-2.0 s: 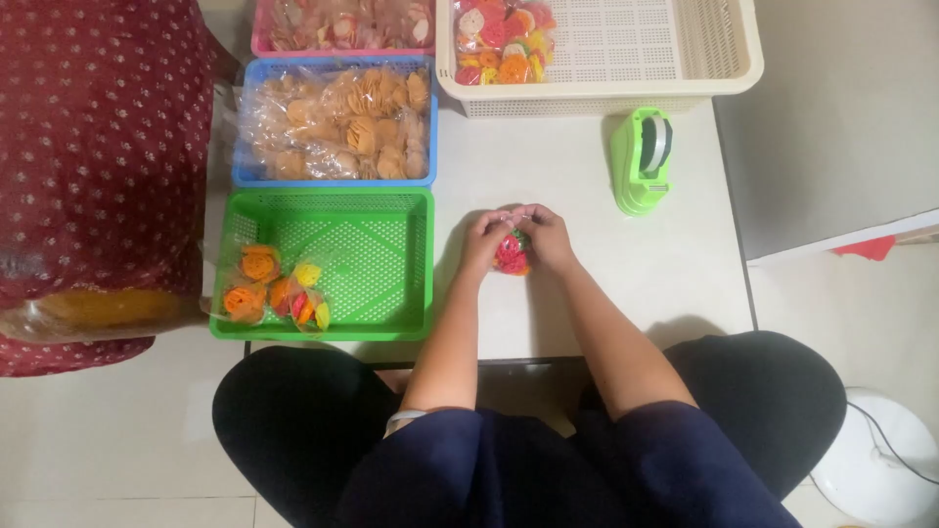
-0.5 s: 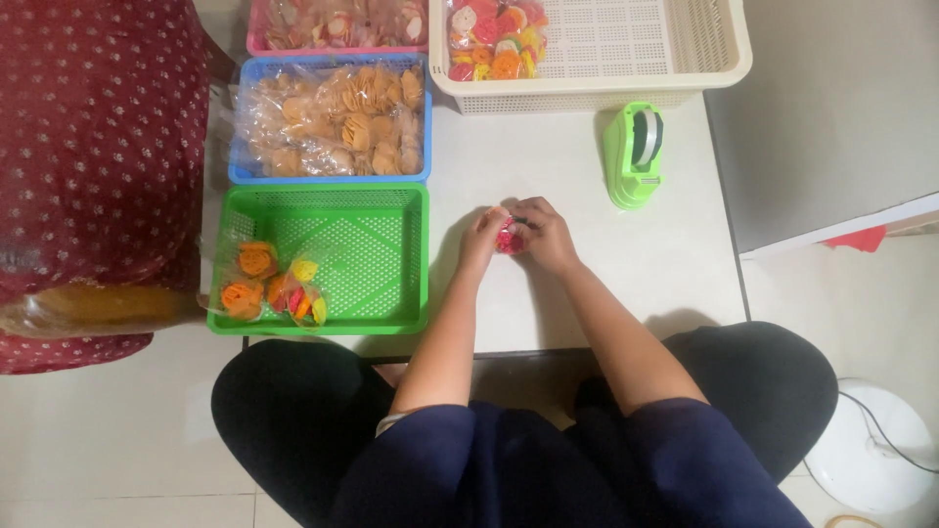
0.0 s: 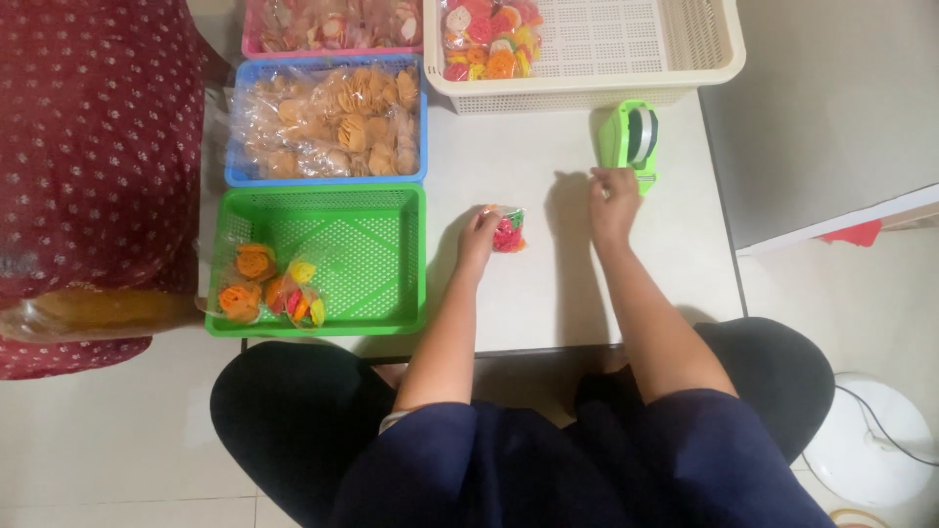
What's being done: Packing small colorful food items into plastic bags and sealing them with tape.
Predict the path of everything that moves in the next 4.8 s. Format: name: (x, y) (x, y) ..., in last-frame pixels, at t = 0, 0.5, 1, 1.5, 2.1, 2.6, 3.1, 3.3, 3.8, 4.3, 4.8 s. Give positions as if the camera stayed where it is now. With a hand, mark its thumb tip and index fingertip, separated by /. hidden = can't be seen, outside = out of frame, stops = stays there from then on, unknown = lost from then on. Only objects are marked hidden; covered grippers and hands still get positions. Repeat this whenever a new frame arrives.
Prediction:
left hand: (502, 215)/(492, 212) (503, 215)/(492, 212) (503, 215)/(494, 212) (501, 218)/(492, 216) (502, 203)/(488, 202) (506, 202)/(491, 201) (503, 203)/(494, 200) (507, 208)/(493, 204) (487, 204)/(495, 200) (503, 213)/(485, 205) (513, 218)/(488, 209)
right hand: (596, 183)/(592, 175) (640, 170)/(643, 169) (633, 192)/(641, 183) (647, 190)/(646, 188) (519, 203)/(512, 199) (516, 209)/(547, 181) (508, 207)/(538, 196) (509, 202)/(539, 198) (486, 240)/(511, 200) (503, 219)/(512, 197) (514, 207)/(512, 202)

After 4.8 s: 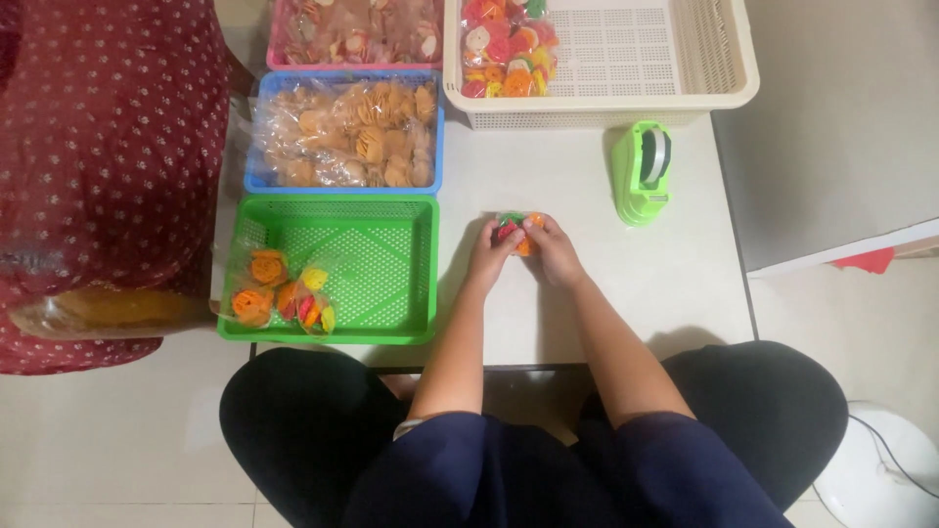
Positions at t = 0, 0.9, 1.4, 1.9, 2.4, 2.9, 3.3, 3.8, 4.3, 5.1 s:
left hand: (526, 229)/(500, 220) (498, 217)/(494, 218) (504, 222)/(487, 216) (525, 231)/(499, 223) (502, 221)/(500, 231) (505, 222)/(487, 221) (510, 221)/(483, 217) (522, 225)/(493, 220) (530, 234)/(493, 222) (502, 213)/(479, 221)
right hand: (527, 218)/(525, 213) (512, 227)/(513, 223) (512, 234)/(513, 228) (516, 221)/(512, 220) (517, 234)/(512, 230) (511, 240)/(520, 220) (519, 223)/(522, 211) (521, 222)/(518, 222) (522, 216)/(518, 227) (525, 222)/(520, 216)

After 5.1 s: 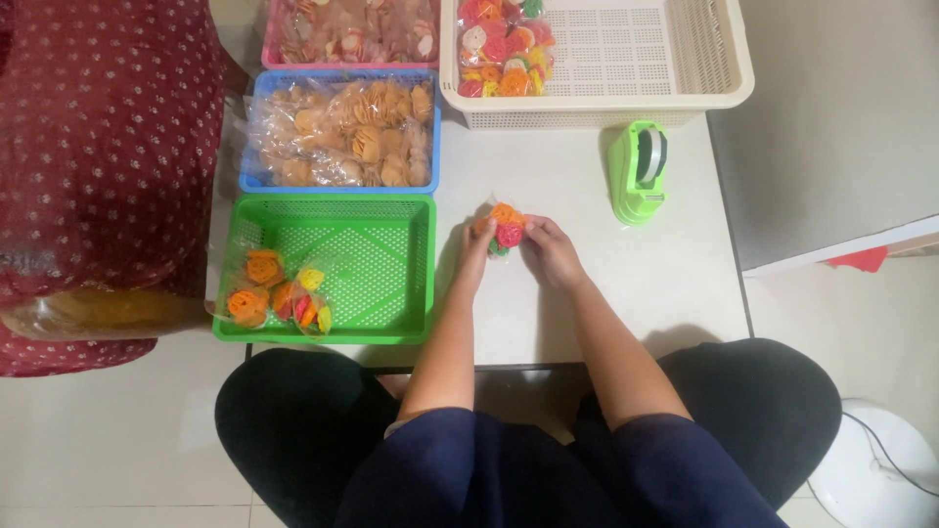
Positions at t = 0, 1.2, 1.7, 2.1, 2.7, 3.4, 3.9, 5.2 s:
clear bag of red, orange and green snacks: (505, 229) (538, 18) (523, 22) (524, 23) (522, 30) (531, 13) stops
clear bag of yellow, orange and red snacks: (298, 287) (298, 287) (298, 287) (298, 287) (298, 287) (298, 287) (298, 287) (328, 240)
left hand: (501, 212)/(478, 219) (502, 46)/(495, 18) (499, 57)/(490, 25) (500, 55)/(489, 26) (496, 57)/(485, 22) (501, 91)/(490, 52) (416, 160)/(416, 157) (316, 203)/(317, 207)
right hand: (525, 221)/(520, 215) (557, 25)/outside (536, 32)/(537, 6) (533, 34)/(553, 0) (531, 44)/(541, 9) (532, 61)/(539, 26) (443, 165)/(432, 155) (347, 226)/(347, 222)

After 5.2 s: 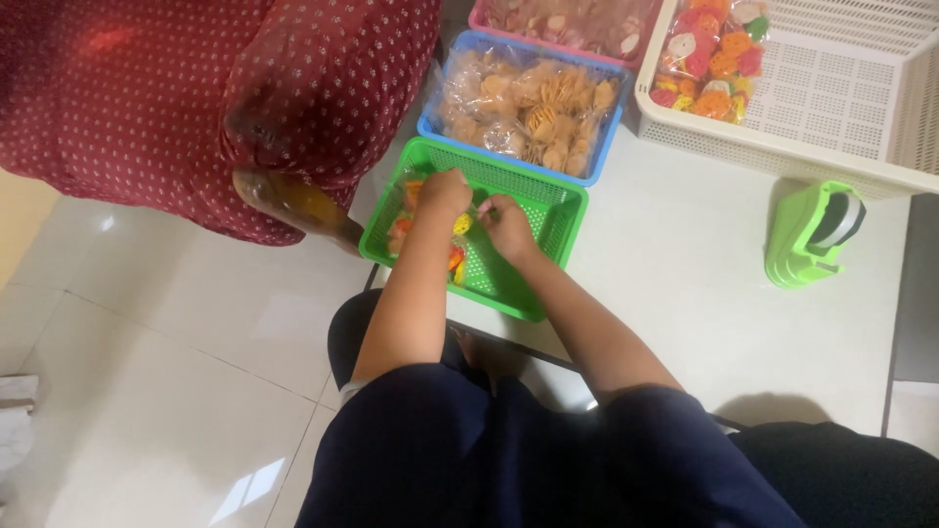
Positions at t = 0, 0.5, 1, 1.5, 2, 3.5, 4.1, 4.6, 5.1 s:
clear bag of yellow, orange and red snacks: (459, 224) (471, 216) (487, 204) (545, 193) (662, 232) (662, 280) (666, 276) stops
left hand: (462, 189)/(459, 192) (476, 188)/(475, 188) (481, 174)/(476, 171) (536, 150)/(529, 145) (639, 190)/(638, 160) (664, 246)/(656, 246) (666, 242)/(658, 236) (665, 246)/(662, 239) (671, 255)/(665, 246)
right hand: (480, 217)/(481, 214) (496, 198)/(493, 193) (492, 210)/(502, 184) (569, 183)/(567, 184) (692, 204)/(699, 205) (669, 252)/(668, 243) (680, 249)/(676, 248) stops

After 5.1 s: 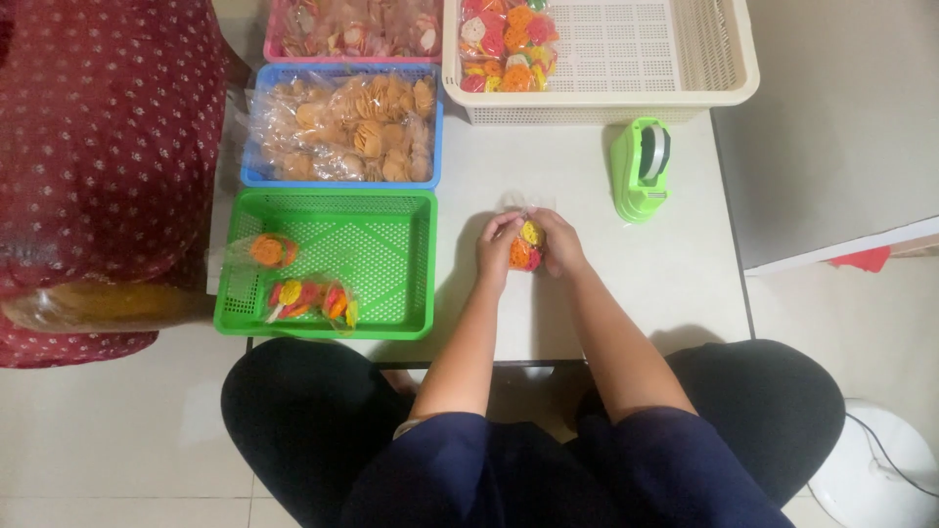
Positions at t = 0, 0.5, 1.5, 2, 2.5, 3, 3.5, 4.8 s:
right hand: (530, 206)/(529, 206) (531, 205)/(525, 207) (531, 209)/(528, 206) (534, 225)/(533, 209) (533, 219)/(538, 206) (533, 219)/(533, 217) (526, 224)/(528, 214) (525, 225)/(524, 221)

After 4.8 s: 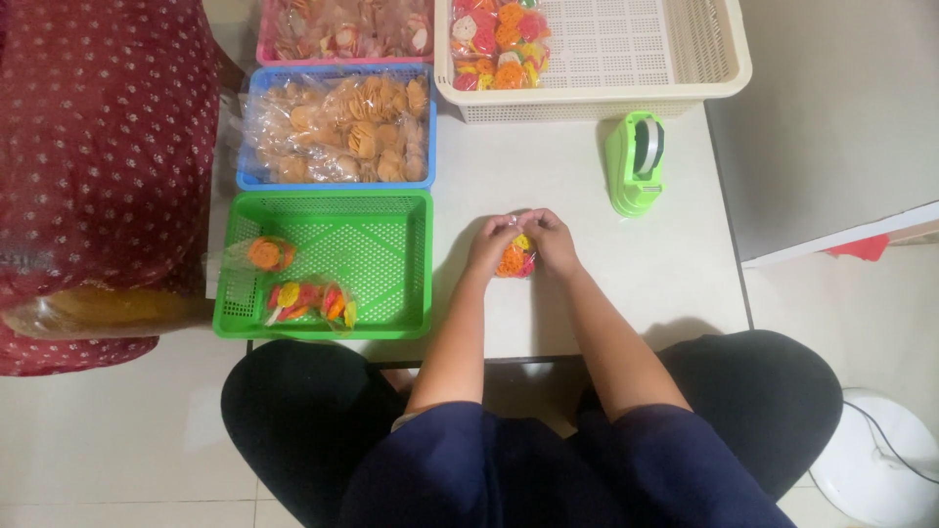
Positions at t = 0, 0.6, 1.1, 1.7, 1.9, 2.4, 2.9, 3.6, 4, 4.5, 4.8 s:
right hand: (522, 223)/(521, 218) (510, 241)/(514, 224) (513, 239)/(517, 224) (522, 230)/(524, 214) (520, 225)/(522, 219) (553, 208)/(555, 195) (645, 178)/(654, 182) (646, 188)/(651, 183) (640, 197)/(646, 188) (628, 211)/(632, 214) (533, 216)/(526, 212)

